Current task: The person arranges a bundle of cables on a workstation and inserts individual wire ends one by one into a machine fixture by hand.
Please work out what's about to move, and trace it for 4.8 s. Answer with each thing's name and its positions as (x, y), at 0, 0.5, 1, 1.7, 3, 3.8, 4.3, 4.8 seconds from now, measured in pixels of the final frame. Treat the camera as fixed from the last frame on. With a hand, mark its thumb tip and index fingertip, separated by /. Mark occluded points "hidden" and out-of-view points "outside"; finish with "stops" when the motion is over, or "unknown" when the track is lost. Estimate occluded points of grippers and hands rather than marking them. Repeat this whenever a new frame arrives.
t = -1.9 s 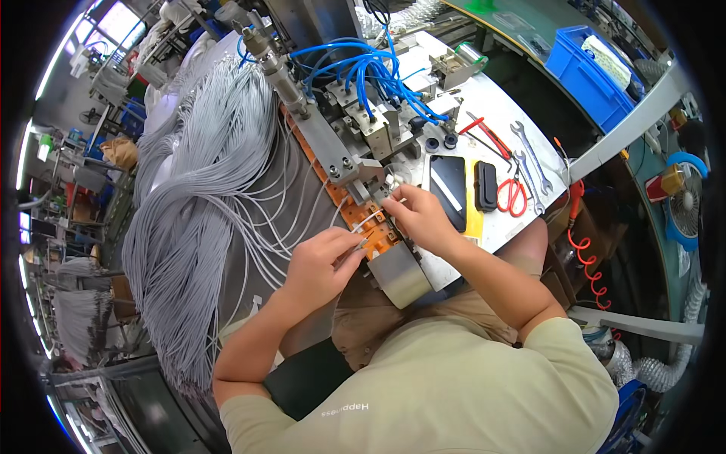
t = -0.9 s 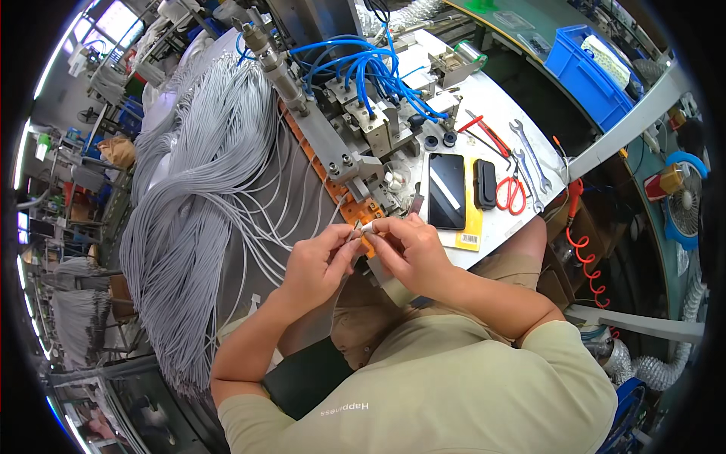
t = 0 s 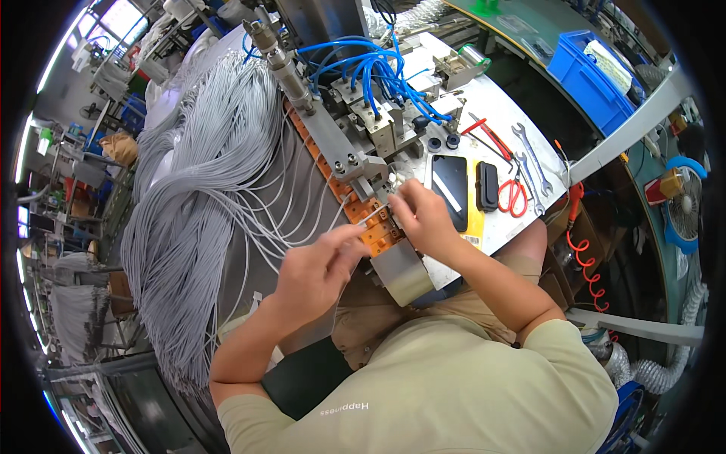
single grey cable: (363, 221) (364, 223) (363, 222) (365, 220) (310, 197) stops
single grey cable: hidden hidden hidden hidden (357, 233) (362, 228) (365, 221) (323, 211)
right hand: (386, 204)/(398, 203) (385, 202)/(394, 206) (383, 199)/(393, 201) (387, 202)/(394, 203) (373, 244)/(376, 235) (380, 213)/(391, 209) (384, 203)/(389, 207) (383, 247)/(387, 238)

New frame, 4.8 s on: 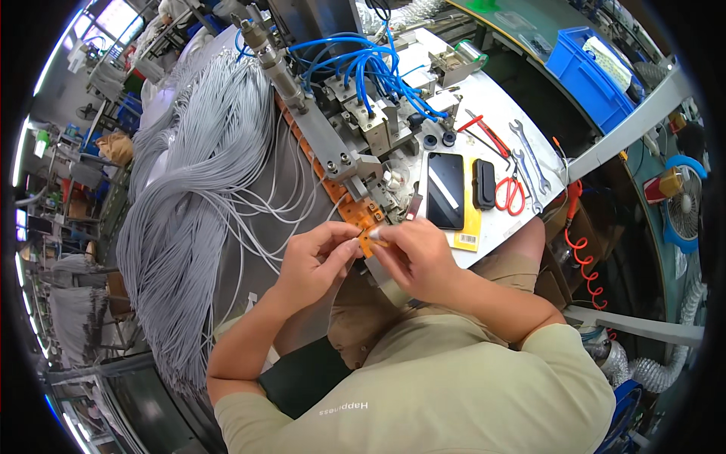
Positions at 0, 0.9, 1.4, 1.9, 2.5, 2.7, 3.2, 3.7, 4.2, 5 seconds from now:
tied bundle of grey cables: (153, 129) (153, 129) (153, 129) (153, 129) (153, 129) (153, 129) (153, 129) (153, 129) (153, 129) (117, 136)
large pile of grey cables: (193, 184) (193, 184) (193, 184) (193, 184) (193, 184) (193, 184) (195, 167) (197, 166) (204, 161) (212, 162)
single grey cable: (356, 236) (360, 243) (360, 223) (320, 210) stops
left hand: (356, 250)/(358, 240) (355, 253)/(360, 245) (348, 237)/(350, 229) (258, 253)/(254, 242) (173, 321)/(165, 307) (204, 280)/(183, 255) (193, 186)/(194, 152) (238, 150)/(237, 110) (241, 85)/(232, 70) (207, 86)/(194, 74)
right hand: (380, 247)/(383, 238) (373, 246)/(376, 236) (381, 200)/(391, 205) (427, 182)/(427, 191) (433, 188)/(436, 195) (435, 191)/(439, 198) (367, 298)/(373, 296) (360, 303)/(366, 302) (371, 302)/(373, 297) (372, 302)/(377, 299)

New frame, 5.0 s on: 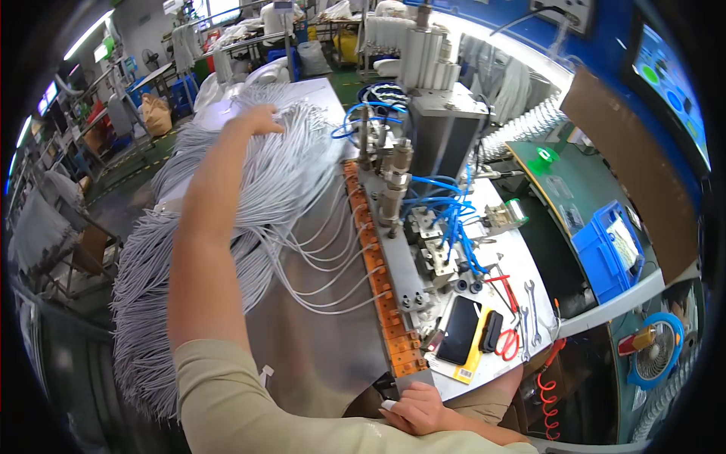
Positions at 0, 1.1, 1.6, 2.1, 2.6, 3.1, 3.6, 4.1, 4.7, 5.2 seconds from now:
tied bundle of grey cables: (202, 141) (207, 133) hidden hidden hidden hidden (237, 267) (232, 248) (231, 250) (236, 263)
left hand: (282, 133)/(274, 111) (202, 107)/(211, 122) unknown
right hand: (383, 408)/(392, 407) (390, 401)/(394, 400) (379, 403)/(390, 405) (441, 416)/(451, 416) outside (402, 447)/(383, 417) (379, 422)/(367, 403) (261, 322)/(262, 290) outside (445, 428)/(433, 413)

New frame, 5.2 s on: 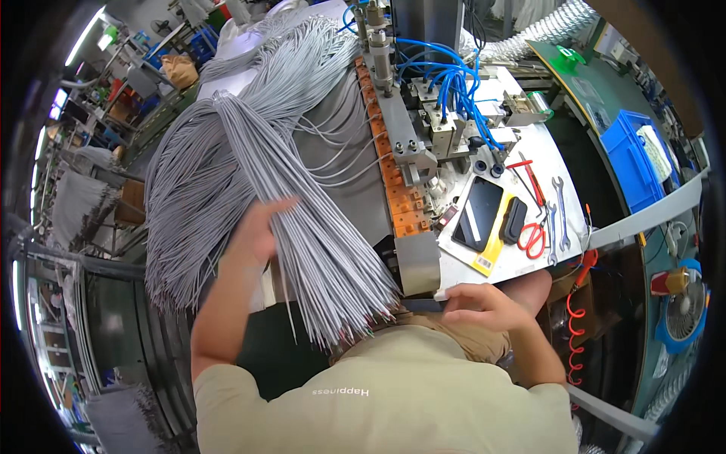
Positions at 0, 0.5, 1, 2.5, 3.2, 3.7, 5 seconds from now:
tied bundle of grey cables: (250, 142) (245, 155) (251, 146) (241, 140) (240, 138) (242, 153) (266, 123)
left hand: (291, 201)/(297, 195) (220, 226)/(195, 186) (268, 134)/(251, 120) (264, 107)/(246, 112) (321, 219)/(321, 177) (360, 293)/(372, 223) (303, 199)/(299, 184)
right hand: (452, 319)/(441, 299) (466, 291)/(458, 277) (420, 274)/(413, 257) (258, 219)/(253, 209) (444, 316)/(452, 275) (433, 309)/(428, 281) (449, 284)/(448, 273)

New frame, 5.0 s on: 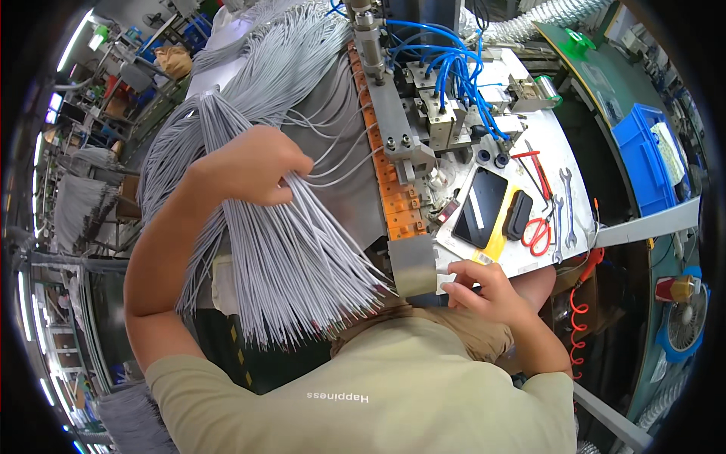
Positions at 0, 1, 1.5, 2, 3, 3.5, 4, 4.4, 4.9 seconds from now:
single grey cable: hidden (377, 200) (380, 202) (380, 206) (386, 203) (397, 202) (399, 203) (361, 159) (361, 159)
left hand: (294, 199)/(289, 183) (387, 217)/(387, 207) (383, 213)/(384, 205) (383, 221)/(387, 207) (372, 247)/(390, 233) (374, 231)/(390, 212) (375, 231)/(388, 215) (379, 216)/(384, 206) (383, 218)/(388, 203)
right hand: (448, 287)/(447, 275) (403, 205)/(408, 198) (404, 215)/(404, 206) (395, 220)/(398, 213) (426, 195)/(434, 201) (424, 192)/(431, 200) (423, 193)/(426, 201) (427, 227)/(432, 223) (399, 222)/(404, 215)

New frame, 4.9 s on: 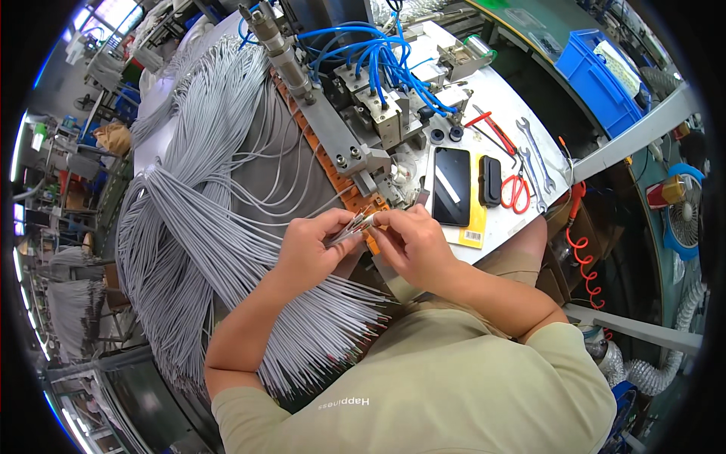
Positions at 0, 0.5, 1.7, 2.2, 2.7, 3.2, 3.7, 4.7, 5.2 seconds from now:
single grey cable: (355, 228) (357, 227) (337, 198) stops
single grey cable: hidden hidden (343, 227) (352, 229) (355, 226) (355, 218) (365, 215) (336, 200) (336, 200)
single grey cable: hidden hidden hidden hidden hidden (357, 264) (361, 233) (350, 226) (351, 231)
left hand: (358, 234)/(358, 218) (360, 237)/(362, 234) (350, 232)/(356, 220) (356, 237)/(356, 220) (355, 239)/(359, 232) (360, 259)/(365, 240) (354, 242)/(358, 226) (353, 234)/(358, 221) (355, 240)/(355, 225)
right hand: (375, 234)/(376, 225) (375, 237)/(378, 227) (384, 234)/(389, 225) (368, 235)/(369, 229) (377, 240)/(378, 230) (391, 196)/(400, 198) (389, 195)/(399, 199) (372, 233)/(374, 226) (370, 240)/(373, 232)

